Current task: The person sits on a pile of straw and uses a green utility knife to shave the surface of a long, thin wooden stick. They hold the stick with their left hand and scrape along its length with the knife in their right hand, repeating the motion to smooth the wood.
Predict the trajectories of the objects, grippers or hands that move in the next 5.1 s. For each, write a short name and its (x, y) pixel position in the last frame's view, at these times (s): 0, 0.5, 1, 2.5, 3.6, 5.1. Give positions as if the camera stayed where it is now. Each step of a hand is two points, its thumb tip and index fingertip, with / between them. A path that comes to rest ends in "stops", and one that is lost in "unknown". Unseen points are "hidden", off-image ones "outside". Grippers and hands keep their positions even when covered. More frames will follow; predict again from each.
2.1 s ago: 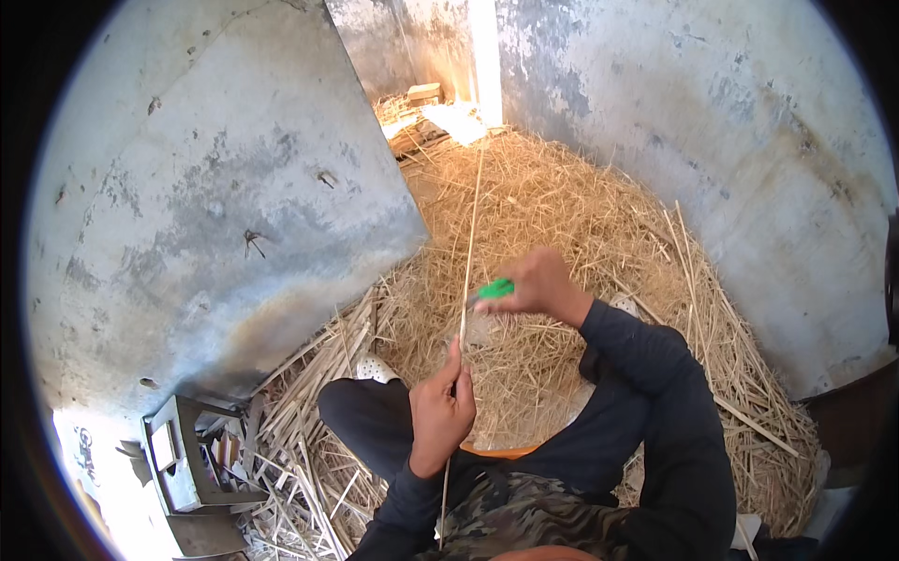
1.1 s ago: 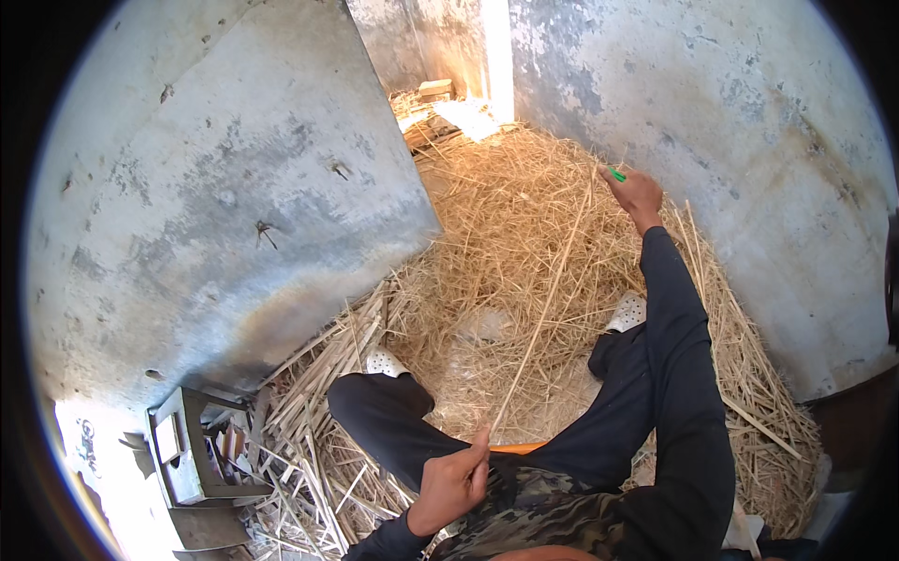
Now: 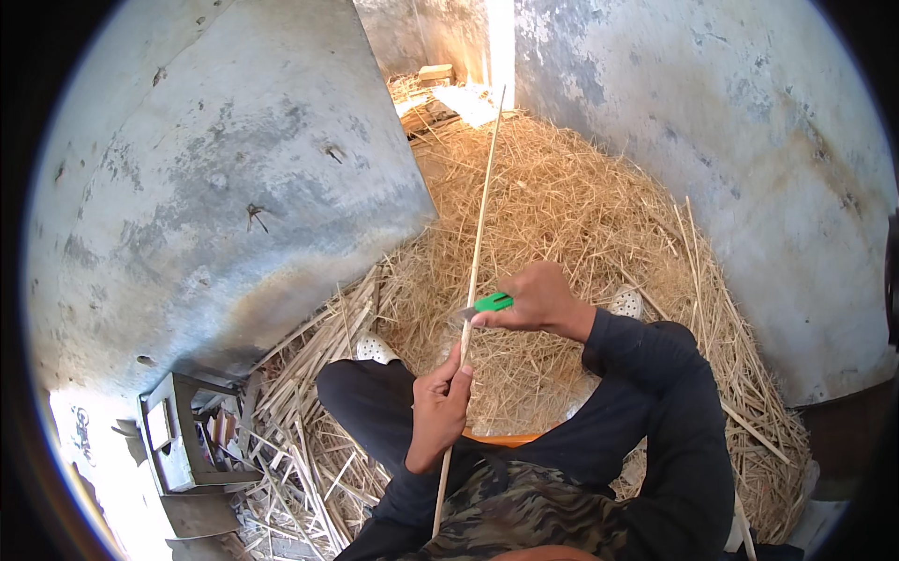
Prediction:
green utility knife: (490, 303) (512, 225) hidden (568, 179) (512, 286) (516, 260)
long thin wooden stick: (472, 292) (479, 313) (519, 338) (519, 331) (485, 282) (482, 296)
left hand: (471, 368)/(463, 341) (474, 394)/(466, 364) (484, 453)/(483, 426) (486, 451)/(486, 421) (479, 353)/(483, 325) (472, 374)/(466, 342)
right hand: (479, 320)/(523, 295) (495, 249)/(539, 236) (630, 156)/(641, 194) (550, 184)/(587, 194) (497, 306)/(540, 287) (495, 280)/(536, 268)

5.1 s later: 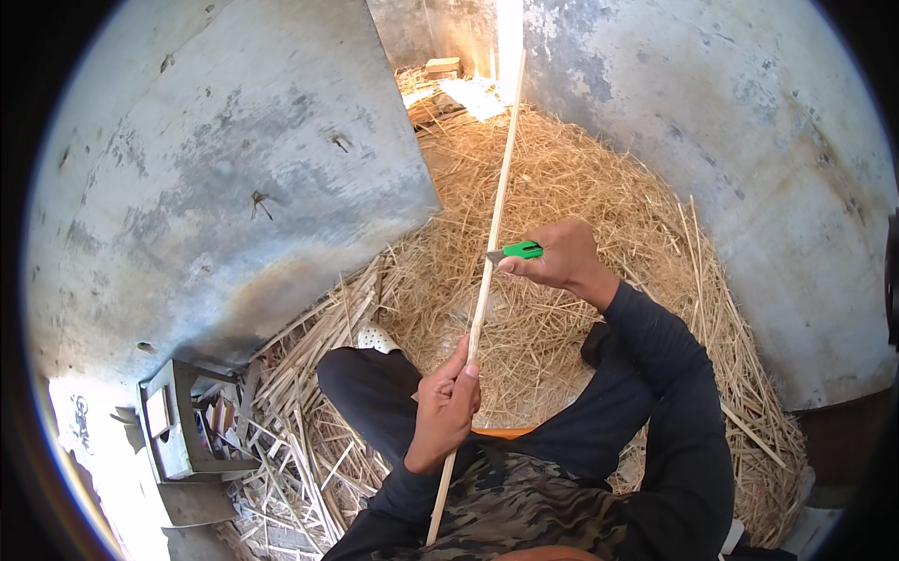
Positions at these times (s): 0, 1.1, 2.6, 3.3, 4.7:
green utility knife: (520, 251) hidden (534, 194) (574, 193) (556, 180)
long thin wooden stick: (485, 286) (523, 314) (493, 293) (468, 277) (507, 306)
left hand: (473, 363)/(468, 332) (483, 430)/(481, 394) (468, 424)/(462, 385) (450, 399)/(446, 367) (479, 416)/(492, 389)
right hand: (498, 271)/(540, 260) (608, 147)/(629, 182) (515, 206)/(553, 204) (548, 188)/(577, 210) (540, 187)/(571, 198)

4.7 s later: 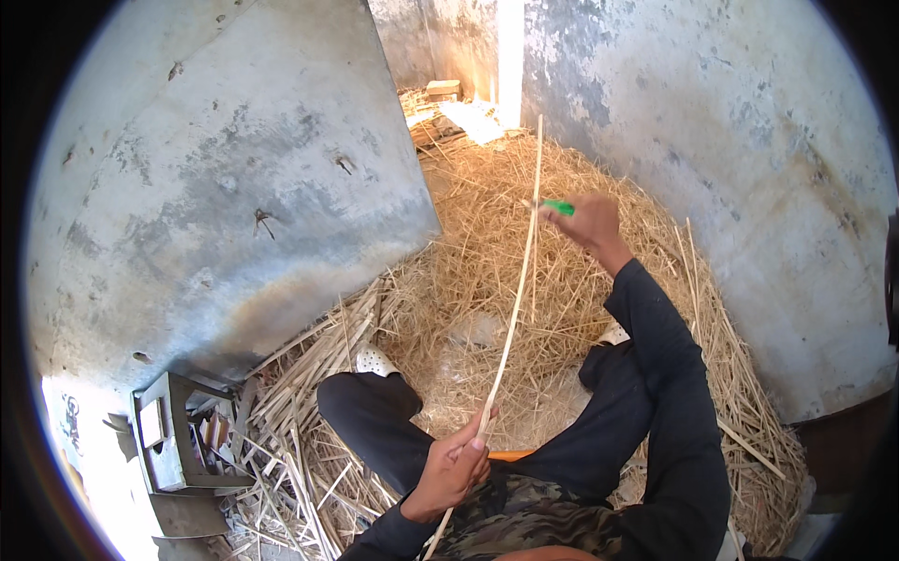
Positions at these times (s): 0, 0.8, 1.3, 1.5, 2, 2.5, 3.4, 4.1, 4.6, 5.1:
green utility knife: (558, 208) (533, 252) (513, 285) (502, 326) (575, 197) (642, 186) (507, 301) (508, 290) (553, 204) (540, 231)
long thin wooden stick: (511, 331) (473, 331) (486, 317) (484, 310) (521, 335) (557, 362) (483, 323) (480, 322) (508, 329) (522, 339)
left hand: (484, 438)/(496, 412) (457, 437)/(452, 407) (476, 405)/(469, 373) (474, 406)/(467, 373) (494, 442)/(490, 408) (501, 492)/(505, 459) (475, 411)/(466, 376) (472, 422)/(461, 384) (481, 460)/(475, 423) (475, 476)/(472, 440)
right hand: (543, 214)/(572, 225) (606, 192)/(630, 223) (494, 316)/(535, 301) (484, 338)/(525, 314) (560, 202)/(583, 212) (637, 178)/(652, 205) (491, 323)/(531, 307) (493, 317)/(533, 292) (541, 205)/(574, 220) (626, 185)/(642, 218)

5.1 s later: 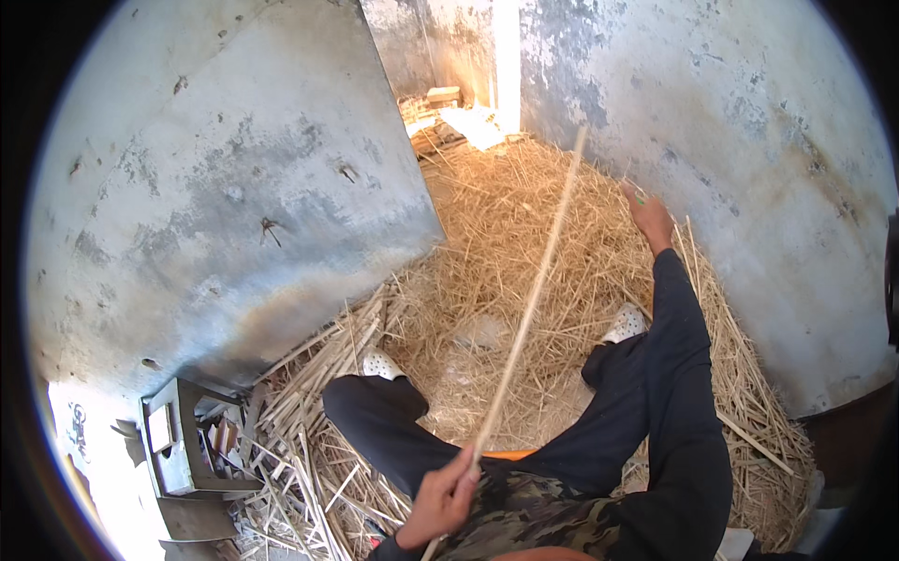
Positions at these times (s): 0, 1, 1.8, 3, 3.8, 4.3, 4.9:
green utility knife: (537, 232) (505, 297) hidden (488, 329) (614, 179) (536, 292) (527, 265)
long thin wooden stick: (521, 337) (484, 321) (506, 335) (472, 316) (532, 349) (485, 318) (497, 327)
left hand: (477, 470)/(474, 436) (478, 412)/(468, 373) (484, 440)/(482, 412) (462, 405)/(460, 363) (481, 473)/(487, 435) (474, 405)/(472, 374) (484, 420)/(477, 385)
right hand: (622, 184)/(640, 215) (493, 305)/(525, 293) (615, 183)/(632, 217) (479, 337)/(518, 315) (603, 174)/(627, 202) (521, 299)/(557, 297) (502, 300)/(541, 289)

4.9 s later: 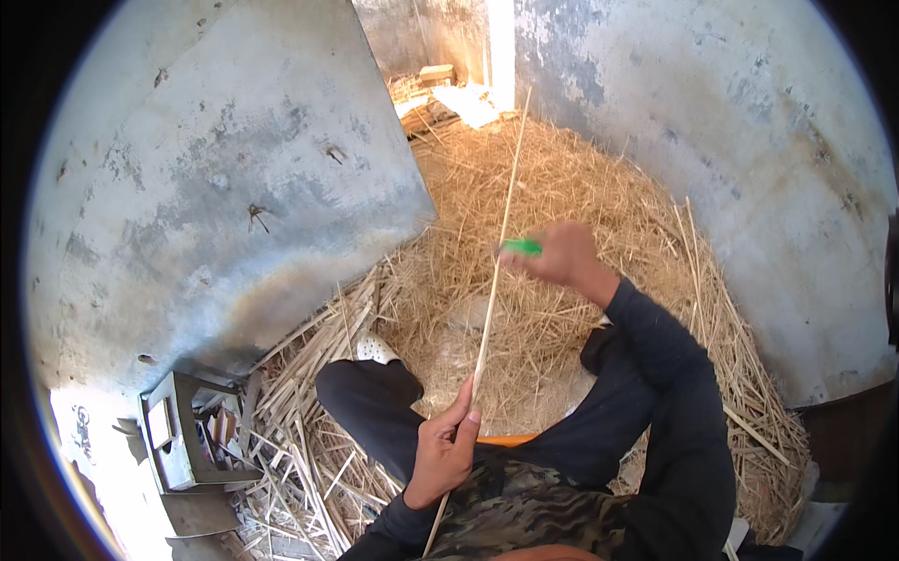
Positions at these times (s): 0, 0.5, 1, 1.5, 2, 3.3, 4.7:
green utility knife: (521, 248) (506, 270) (588, 164) (552, 217) (499, 291) hidden (525, 261)
long thin wooden stick: (489, 314) (476, 307) (526, 327) (492, 315) (472, 285) (470, 305) (495, 308)
left hand: (475, 412)/(468, 375) (469, 407)/(460, 367) (486, 458)/(485, 421) (469, 428)/(470, 396) (461, 395)/(458, 359) (460, 400)/(461, 371) (469, 443)/(465, 409)
right hand: (495, 285)/(536, 274) (489, 296)/(537, 270) (571, 159)/(602, 183) (612, 165)/(630, 199) (485, 314)/(527, 283) (610, 172)/(628, 206) (515, 263)/(547, 263)

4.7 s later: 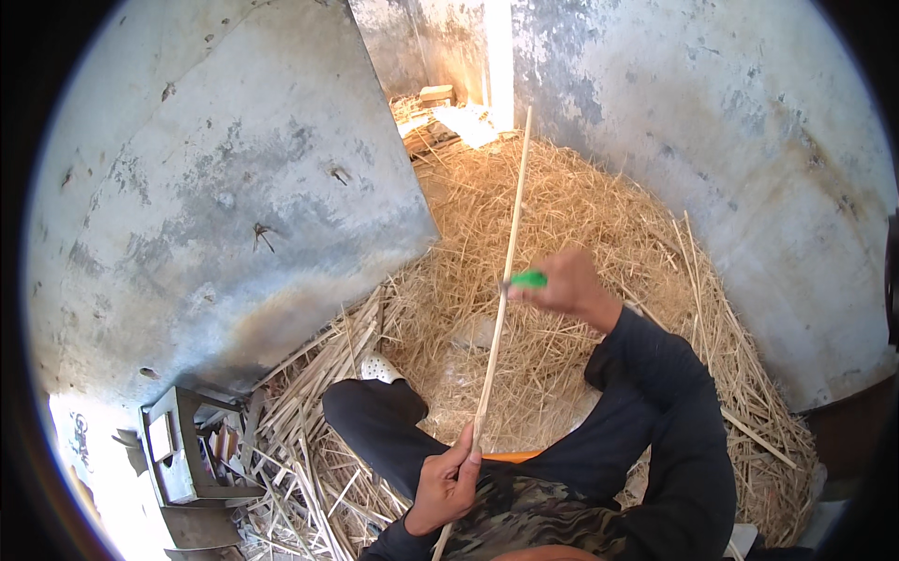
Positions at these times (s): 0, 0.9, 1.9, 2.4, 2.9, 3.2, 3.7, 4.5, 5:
green utility knife: (527, 279) (619, 203) (587, 221) (595, 206) (506, 306) (512, 283) (517, 250) (513, 285) (524, 245)
long thin wooden stick: (499, 325) (461, 305) (379, 199) (461, 268) (477, 298) (487, 318) (488, 321) (491, 308) (494, 318)
left hand: (477, 457)/(472, 424) (452, 416)/(449, 386) (426, 270)/(391, 244) (411, 314)/(411, 318) (477, 323)/(490, 329) (491, 344)/(499, 344) (489, 361)/(498, 364) (494, 341)/(493, 322) (490, 365)/(492, 351)
right hand: (517, 281)/(548, 280) (604, 186)/(630, 218) (573, 222)/(592, 223) (584, 206)/(602, 174) (494, 323)/(529, 306) (495, 302)/(533, 289) (505, 261)/(539, 245) (494, 316)/(536, 291) (508, 267)/(547, 246)

